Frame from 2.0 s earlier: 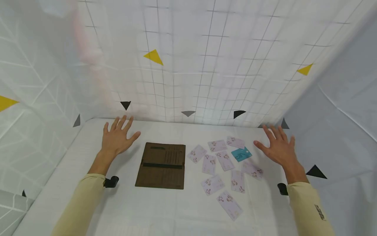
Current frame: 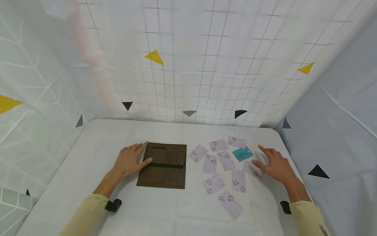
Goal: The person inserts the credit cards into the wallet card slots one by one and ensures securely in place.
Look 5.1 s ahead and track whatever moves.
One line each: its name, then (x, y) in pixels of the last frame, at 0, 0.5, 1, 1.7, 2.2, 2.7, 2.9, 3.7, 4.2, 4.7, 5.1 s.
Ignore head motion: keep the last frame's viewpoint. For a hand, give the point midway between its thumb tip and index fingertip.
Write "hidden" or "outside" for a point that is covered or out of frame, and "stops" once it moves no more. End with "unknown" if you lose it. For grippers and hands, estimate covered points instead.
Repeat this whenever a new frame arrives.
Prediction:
left hand: (153, 151) (157, 156) stops
right hand: (260, 154) (260, 162) (259, 166) (259, 171) stops

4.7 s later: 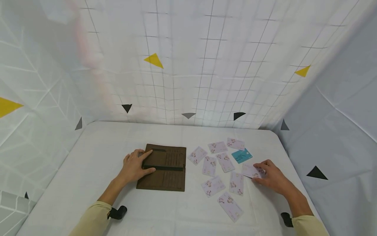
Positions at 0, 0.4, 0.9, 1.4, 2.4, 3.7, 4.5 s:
pale pink floral card: (253, 171) (252, 171) (246, 168) (234, 164) (213, 164) (192, 161) (183, 161)
right hand: (257, 174) (257, 173) (251, 168) (239, 164) (218, 164) (196, 162) (187, 162)

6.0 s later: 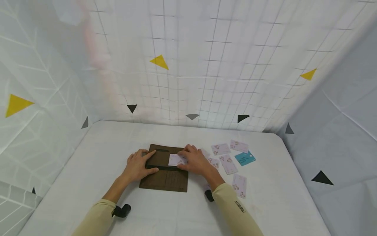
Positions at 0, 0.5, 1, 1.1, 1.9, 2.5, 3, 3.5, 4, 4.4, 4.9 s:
pale pink floral card: (178, 160) (177, 160) (177, 160) (177, 160) (175, 159) (173, 159) stops
right hand: (181, 160) (179, 160) (184, 160) (185, 161) (182, 160) (178, 160) (176, 160) (174, 160) (176, 160) (175, 160) (173, 159)

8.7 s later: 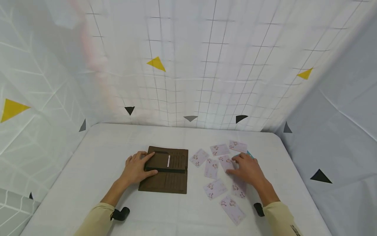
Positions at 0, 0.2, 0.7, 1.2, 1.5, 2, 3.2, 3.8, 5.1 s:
pale pink floral card: (227, 164) (227, 164) (227, 164) (226, 164) (227, 164) (229, 162) (213, 161) (198, 162) (181, 163)
right hand: (234, 166) (234, 168) (233, 169) (235, 169) (235, 169) (238, 166) (221, 162) (207, 163) (190, 165)

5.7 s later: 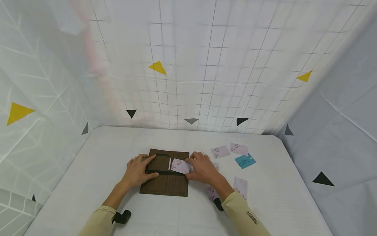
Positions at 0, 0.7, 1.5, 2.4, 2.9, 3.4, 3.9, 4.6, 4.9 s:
pale pink floral card: (181, 166) (180, 165) (180, 164) (176, 163) (174, 163) stops
right hand: (189, 168) (188, 166) (190, 165) (182, 164) (179, 164) stops

